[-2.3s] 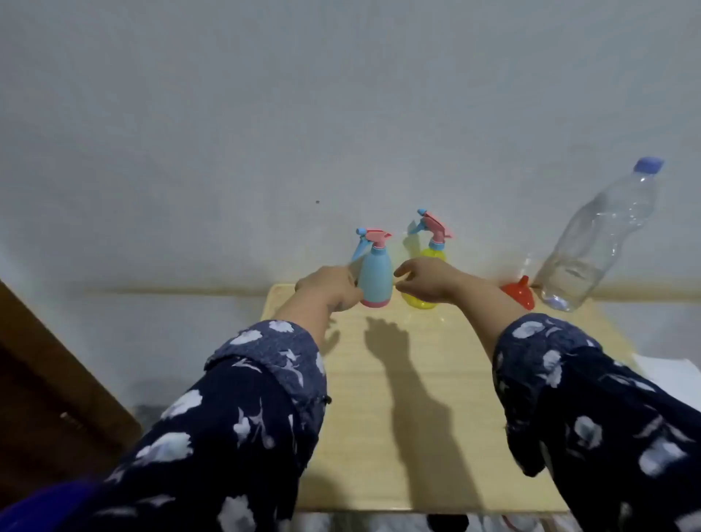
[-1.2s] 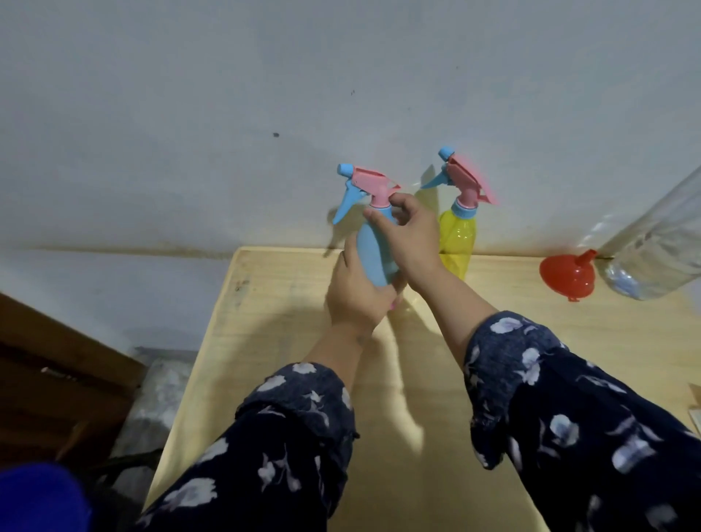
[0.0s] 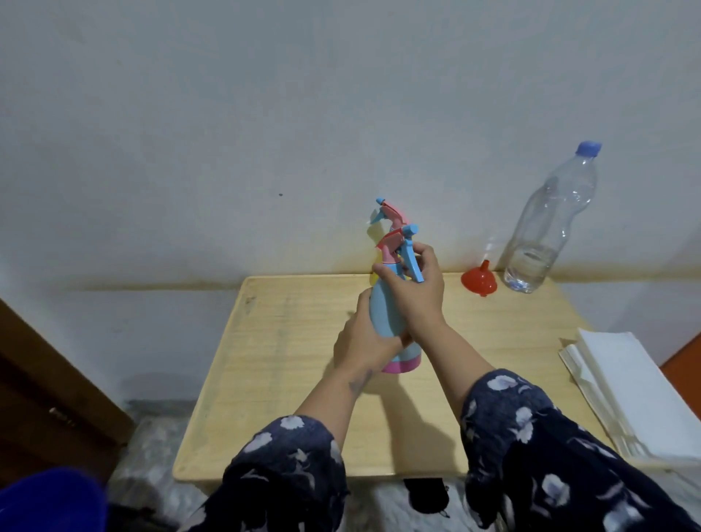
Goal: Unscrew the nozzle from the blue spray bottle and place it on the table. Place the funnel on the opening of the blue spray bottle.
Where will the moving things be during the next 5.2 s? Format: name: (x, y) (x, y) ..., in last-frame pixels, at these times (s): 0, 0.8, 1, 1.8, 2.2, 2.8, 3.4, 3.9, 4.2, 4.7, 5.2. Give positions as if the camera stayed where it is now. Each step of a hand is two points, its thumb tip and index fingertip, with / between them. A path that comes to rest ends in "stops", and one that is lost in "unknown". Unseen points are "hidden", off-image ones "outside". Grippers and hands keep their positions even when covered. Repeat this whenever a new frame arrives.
light blue spray bottle with pink base: (391, 317) (390, 298) (388, 307) (385, 320) (385, 321) (369, 352) (373, 359) (374, 347) (399, 307) (431, 278) (430, 276)
pink and blue spray nozzle with tube: (396, 243) (410, 237) (401, 244) (384, 251) (383, 252) (463, 241) (426, 355) (427, 356) (432, 360) stops
left hand: (417, 332)/(382, 292) (401, 321)/(371, 270) (401, 325)/(371, 278) (402, 332)/(370, 292) (403, 335)/(372, 295) (387, 369)/(360, 324) (393, 381)/(362, 333) (393, 363)/(361, 319) (412, 323)/(382, 283) (436, 302)/(412, 265) (438, 300)/(406, 265)
right hand: (375, 263)/(400, 248) (386, 250)/(406, 219) (390, 257)/(396, 217) (382, 276)/(385, 233) (381, 271)/(391, 224) (456, 260)/(476, 230) (428, 366)/(438, 344) (430, 355)/(452, 334) (461, 316)/(465, 306) (474, 285)/(487, 256) (465, 273)/(488, 246)

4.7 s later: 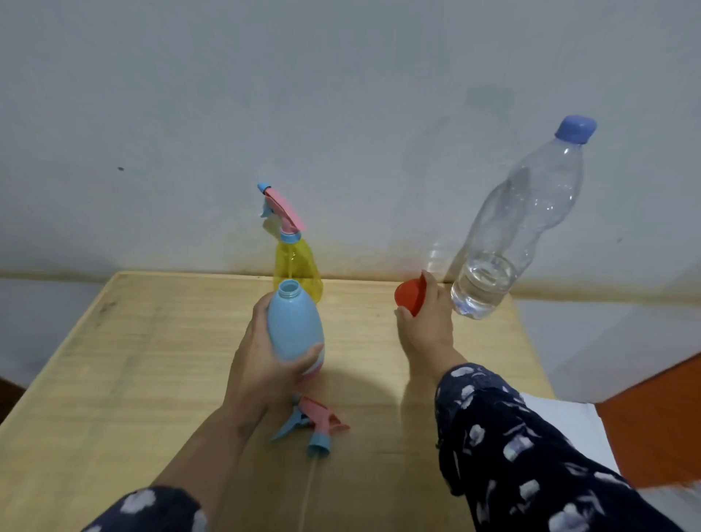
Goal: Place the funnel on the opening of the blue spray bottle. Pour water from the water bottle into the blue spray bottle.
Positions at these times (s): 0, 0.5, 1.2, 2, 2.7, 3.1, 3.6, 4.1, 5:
light blue spray bottle with pink base: (295, 327) (294, 324) (225, 351) (159, 402) (201, 416) (214, 419) (207, 426) stops
red plastic funnel: (411, 294) (407, 283) (289, 282) (130, 325) (141, 372) (148, 385) (156, 386) stops
left hand: (321, 349)/(284, 296) (323, 345)/(280, 292) (250, 370)/(203, 310) (174, 432)/(138, 359) (215, 446)/(184, 375) (224, 467)/(198, 383) (139, 308)/(162, 277) (374, 316)/(389, 290) (518, 285)/(488, 214)
right hand: (402, 308)/(425, 270) (389, 293)/(427, 256) (266, 298)/(297, 253) (100, 339)/(163, 264) (91, 409)/(166, 322) (97, 425)/(168, 333) (182, 340)/(228, 306) (439, 341)/(455, 307) (501, 225)/(588, 179)

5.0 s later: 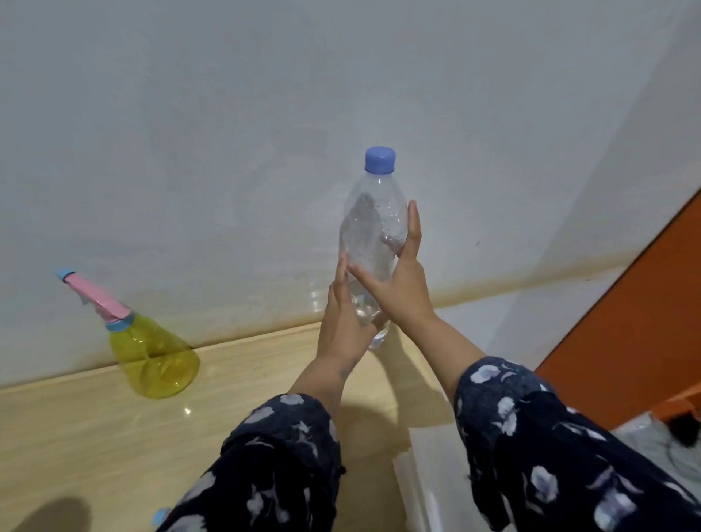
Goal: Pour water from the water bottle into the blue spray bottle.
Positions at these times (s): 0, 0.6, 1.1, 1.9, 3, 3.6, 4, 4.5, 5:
large clear plastic water bottle: (373, 250) (318, 296) (234, 524) outside outside outside outside outside outside
blue bottle cap: (380, 160) (298, 177) (167, 399) outside outside outside outside outside outside
left hand: (388, 313)/(341, 249) (354, 370)/(275, 299) outside/(172, 514) outside outside outside outside outside outside
right hand: (348, 262)/(415, 202) (280, 313)/(353, 225) outside/(271, 456) outside outside outside outside/(367, 472) outside outside/(322, 507)

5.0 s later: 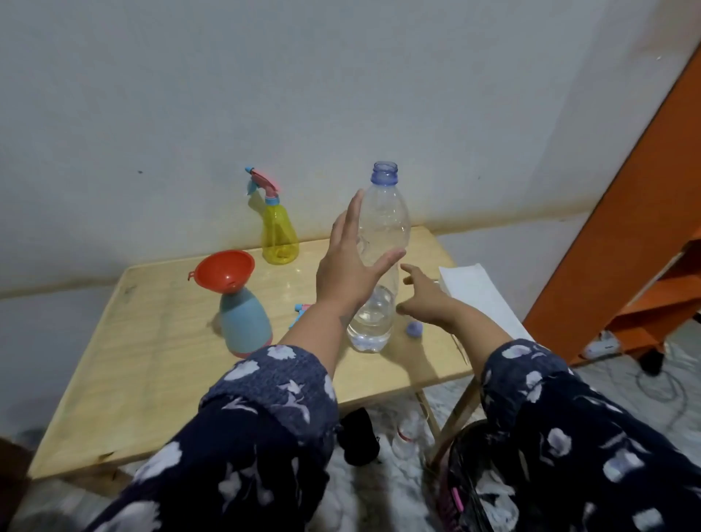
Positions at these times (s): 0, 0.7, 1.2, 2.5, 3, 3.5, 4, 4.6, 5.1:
large clear plastic water bottle: (379, 261) (370, 255) (365, 292) (374, 305) (372, 295) (379, 293) (378, 292) (379, 292) (378, 298)
left hand: (405, 247)/(358, 187) (258, 324)/(223, 315) (253, 305)/(227, 299) (250, 317)/(224, 290) stops
right hand: (398, 310)/(402, 264) (341, 261)/(387, 200) (316, 287)/(296, 213) (310, 319)/(293, 251) (300, 311)/(283, 237) (317, 309)/(292, 235) stops

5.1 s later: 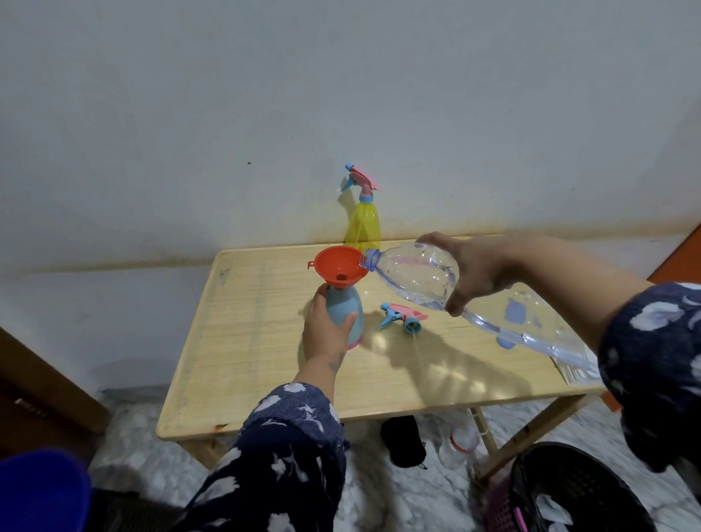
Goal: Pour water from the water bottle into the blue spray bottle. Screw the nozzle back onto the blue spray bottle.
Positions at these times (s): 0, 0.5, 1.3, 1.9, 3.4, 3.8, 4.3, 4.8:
red plastic funnel: (340, 265) (340, 265) (340, 265) (340, 265) (385, 253) (403, 269) (407, 257) (399, 268)
large clear plastic water bottle: (485, 306) (470, 317) (510, 236) (511, 240) (498, 218) stops
left hand: (352, 311)/(327, 284) (353, 312)/(327, 285) (351, 313)/(325, 290) (352, 313)/(325, 289) (361, 325)/(332, 291) (361, 327)/(339, 289) (366, 330)/(326, 289) (358, 325)/(326, 281)
right hand: (448, 314)/(417, 240) (427, 314)/(422, 236) (469, 234)/(537, 197) (469, 260)/(548, 216) (366, 266)/(399, 238) (387, 279)/(416, 265) (391, 265)/(410, 245) (403, 319)/(414, 312)

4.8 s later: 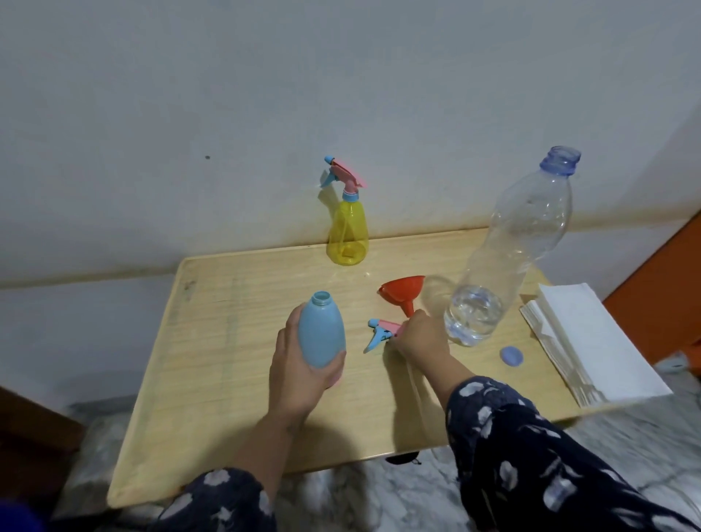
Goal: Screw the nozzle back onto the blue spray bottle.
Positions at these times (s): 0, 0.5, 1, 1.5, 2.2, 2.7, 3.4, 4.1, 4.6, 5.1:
light blue spray bottle with pink base: (322, 333) (302, 354) (292, 345) (304, 313) (315, 307) (316, 302) (317, 301) (309, 297) stops
pink and blue spray nozzle with tube: (389, 330) (376, 193) (354, 166) (305, 220) (314, 216) (311, 207) (312, 202) (299, 200) (314, 204) (308, 209)
left hand: (345, 355)/(306, 304) (319, 375)/(296, 314) (313, 366)/(286, 303) (326, 329)/(295, 273) (337, 323)/(307, 267) (339, 314)/(311, 258) (339, 316)/(309, 257) (332, 311)/(296, 251) (333, 311)/(296, 251) (332, 312)/(290, 255)
right hand: (396, 338)/(409, 327) (367, 203)/(374, 187) (349, 174)/(362, 155) (299, 240)/(307, 213) (305, 249)/(311, 213) (304, 236)/(314, 201) (312, 239)/(312, 199) (308, 236)/(291, 175) (312, 241)/(307, 193) (304, 237)/(286, 185)

